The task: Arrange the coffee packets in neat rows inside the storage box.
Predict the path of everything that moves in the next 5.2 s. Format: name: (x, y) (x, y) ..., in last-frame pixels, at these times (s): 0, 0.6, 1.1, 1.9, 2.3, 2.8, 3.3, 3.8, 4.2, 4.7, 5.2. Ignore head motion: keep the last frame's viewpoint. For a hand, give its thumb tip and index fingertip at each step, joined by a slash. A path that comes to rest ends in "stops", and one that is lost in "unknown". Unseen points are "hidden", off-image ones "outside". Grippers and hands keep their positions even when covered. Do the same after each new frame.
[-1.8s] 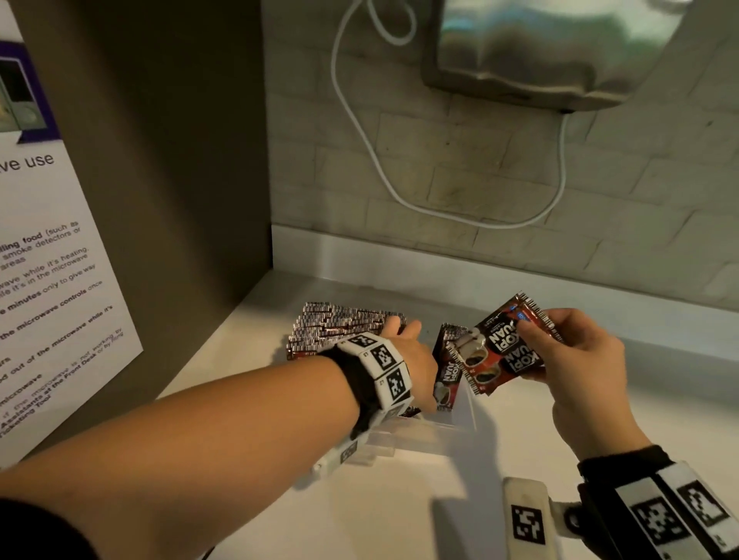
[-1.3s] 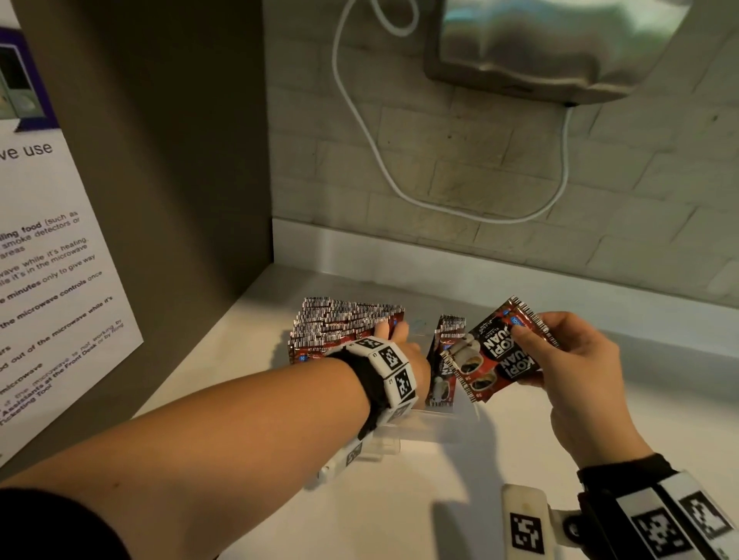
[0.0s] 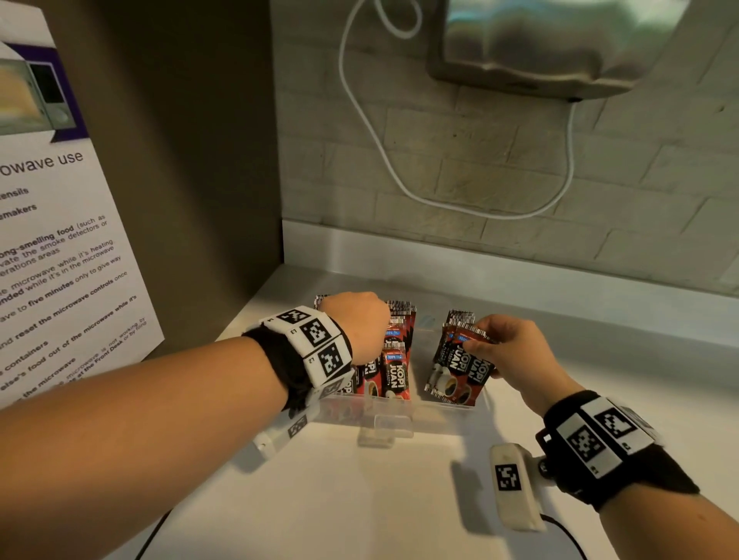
bunch of red coffee packets: (461, 365) (455, 365) (465, 359) (470, 352) (471, 355) (448, 372) (448, 372) (448, 372) (448, 372) hidden hidden
bunch of red coffee packets: hidden hidden hidden hidden hidden hidden (336, 375) (333, 366) (369, 317) (467, 369) (467, 372)
left hand: (369, 334)/(369, 337) (463, 290)/(448, 295) (455, 298)/(490, 336) (470, 291)/(458, 333) (461, 298)/(472, 335) (460, 276)/(464, 285) (308, 380)/(315, 350) (314, 373)/(308, 346) (282, 315)/(290, 314) (433, 297)/(434, 324) (471, 292)/(494, 345)
right hand: (466, 344)/(470, 342) (458, 341)/(464, 337) (461, 356)/(461, 332) (453, 381)/(459, 348) (446, 394)/(458, 354) (464, 327)/(489, 300) (340, 399)/(355, 360) (323, 372)/(330, 364) (382, 310)/(388, 302) (469, 356)/(473, 350) (446, 402)/(464, 384)

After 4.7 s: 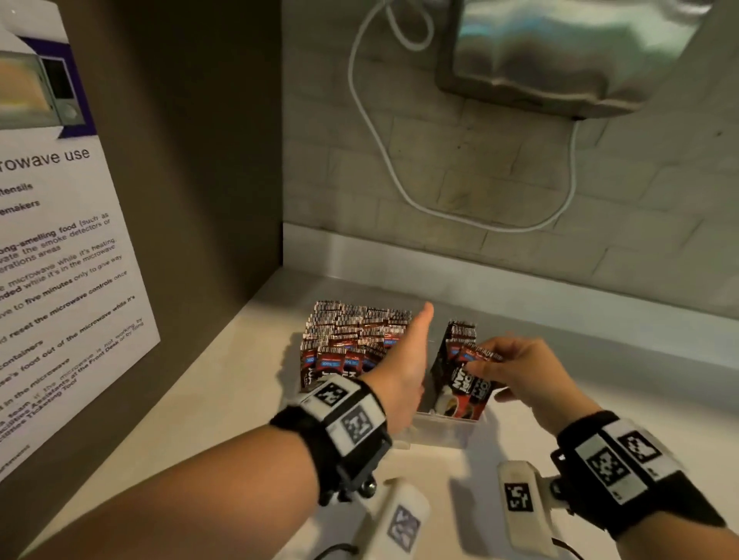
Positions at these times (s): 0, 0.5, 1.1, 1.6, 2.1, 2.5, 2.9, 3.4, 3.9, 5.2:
left hand: (435, 307)/(434, 334) (473, 304)/(493, 357) (476, 305)/(470, 342) (461, 348)/(442, 328) (463, 322)/(446, 330) (460, 318)/(456, 340) (460, 304)/(452, 315) (349, 350)/(364, 324) (386, 347)/(401, 318) (369, 344)/(378, 318)
right hand: (468, 368)/(472, 362) (444, 413)/(462, 396) (437, 411)/(450, 359) (440, 417)/(451, 351) (444, 420)/(451, 353) (450, 422)/(455, 357) (449, 383)/(494, 332) (387, 375)/(397, 350) (386, 367)/(404, 345) (385, 347)/(390, 320)

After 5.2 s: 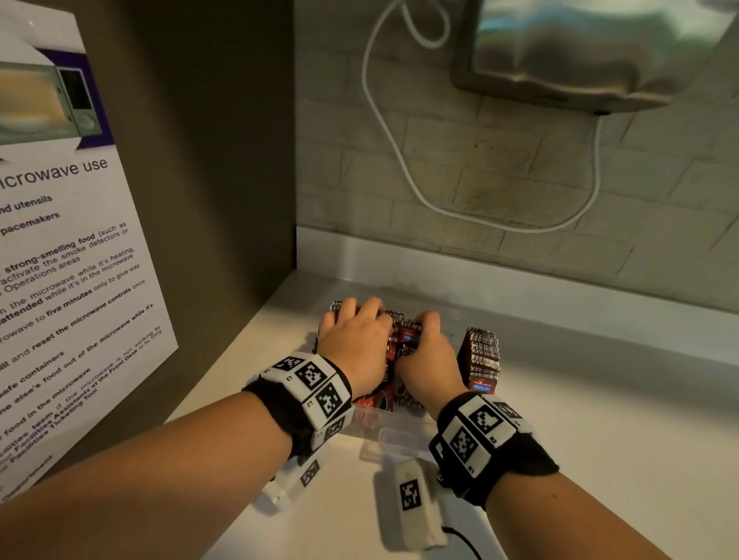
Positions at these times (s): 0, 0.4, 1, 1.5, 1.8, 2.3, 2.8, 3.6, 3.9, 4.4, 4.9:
bunch of red coffee packets: (406, 341) (423, 342) (441, 335) (435, 338) stops
left hand: (386, 350)/(395, 323) (391, 348)/(398, 315) (439, 299)/(458, 333) (430, 307)/(438, 343) (435, 304)/(437, 340) (432, 310)/(431, 339) (436, 312)/(439, 338) (440, 317)/(450, 343) (437, 315)/(451, 339) (437, 313)/(441, 330) (437, 307)/(442, 327)
right hand: (402, 352)/(407, 324) (421, 358)/(425, 326) (411, 315)/(431, 314) (405, 340)/(424, 332) (421, 318)/(426, 331) (417, 341)/(453, 320) (423, 339)/(447, 332) (422, 351)/(436, 346) (423, 352)/(440, 344) (422, 357)/(445, 342) (428, 364)/(457, 327)

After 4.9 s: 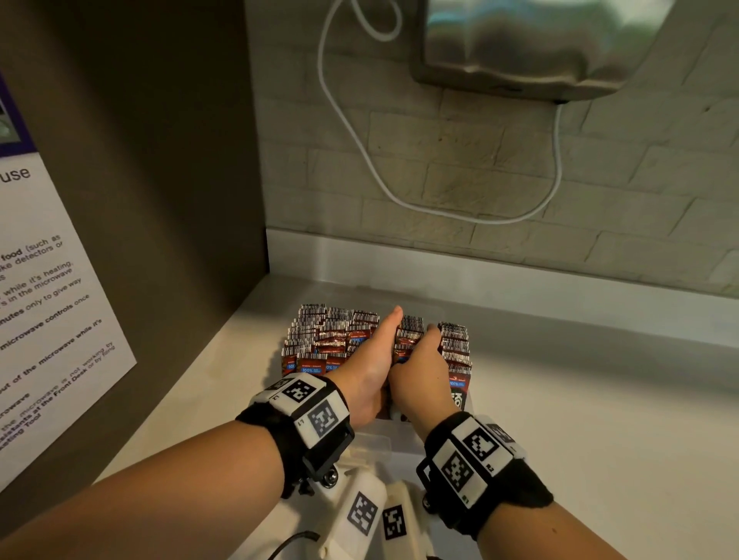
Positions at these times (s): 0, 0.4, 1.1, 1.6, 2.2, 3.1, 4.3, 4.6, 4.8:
bunch of red coffee packets: hidden hidden hidden (348, 368) (393, 322) (326, 323) (372, 349) (358, 344) (319, 320)
red coffee packet: hidden hidden hidden hidden hidden hidden (407, 359) (404, 336) (340, 311)
left hand: (403, 304)/(413, 324) (406, 299)/(391, 311) (311, 373)/(334, 339) (313, 366)/(328, 346) (320, 364)/(328, 340) (354, 328)/(341, 301) (370, 356)/(381, 337) (361, 346)/(369, 320) (327, 326)/(334, 310)
right hand: (400, 362)/(429, 323) (412, 348)/(431, 307) (356, 367)/(363, 338) (336, 364)/(347, 356) (406, 291)/(419, 287) (386, 311)/(383, 317) (419, 332)/(419, 339) (395, 297)/(389, 319) (388, 371)/(385, 383)

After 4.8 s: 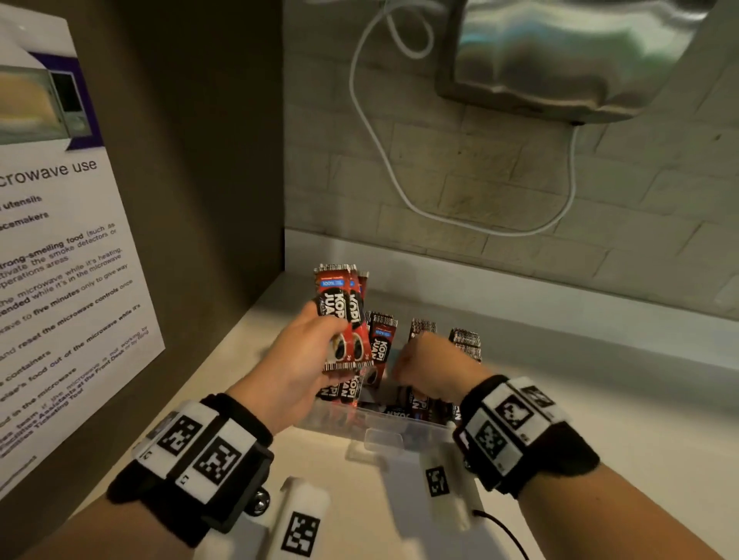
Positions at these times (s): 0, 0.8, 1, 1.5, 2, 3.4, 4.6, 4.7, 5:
bunch of red coffee packets: (342, 318) (363, 324) (374, 328) (335, 321) (319, 321) (345, 368) (403, 346) (405, 351) (413, 352)
red coffee packet: hidden (414, 351) (426, 351) (356, 306) (336, 297) hidden hidden hidden hidden
red coffee packet: hidden hidden hidden (380, 394) (373, 391) (387, 354) hidden hidden hidden
left hand: (350, 323)/(356, 308) (365, 332)/(377, 321) (373, 336)/(385, 324) (339, 325)/(347, 319) (320, 327)/(329, 320) (342, 365)/(361, 375) (406, 360)/(414, 346) (402, 364)/(412, 353) (408, 372)/(420, 361)
right hand: (402, 371)/(398, 382) (419, 353)/(435, 359) (433, 329)/(422, 331) (403, 320)/(394, 327) (384, 390)/(392, 401) (410, 327)/(384, 334) (448, 329)/(441, 329) (432, 362)/(430, 375) (410, 368)/(408, 381)

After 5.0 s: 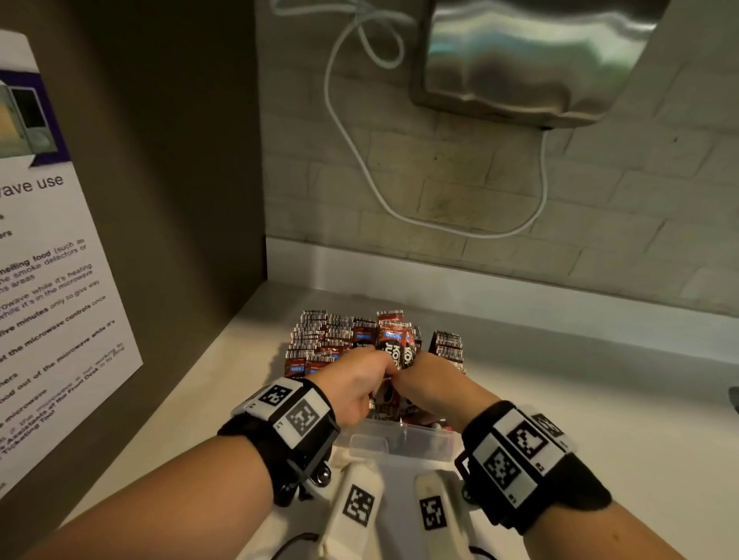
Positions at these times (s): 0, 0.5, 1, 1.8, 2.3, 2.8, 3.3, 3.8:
bunch of red coffee packets: (396, 356) (403, 356) (405, 358) (401, 361) (405, 361) (406, 357) (407, 352) (408, 347)
left hand: (392, 376)/(404, 365) (401, 380)/(400, 351) (397, 374)/(402, 378) (396, 376)/(404, 379) (404, 370)/(418, 362) (398, 370)/(397, 321) (397, 367)/(415, 317) (402, 363)/(406, 314)
right hand: (394, 372)/(393, 385) (398, 389)/(392, 391) (397, 398)/(389, 398) (390, 404)/(387, 405) (388, 398)/(401, 370) (385, 399)/(400, 364) (391, 386)/(424, 299) (394, 403)/(427, 307)

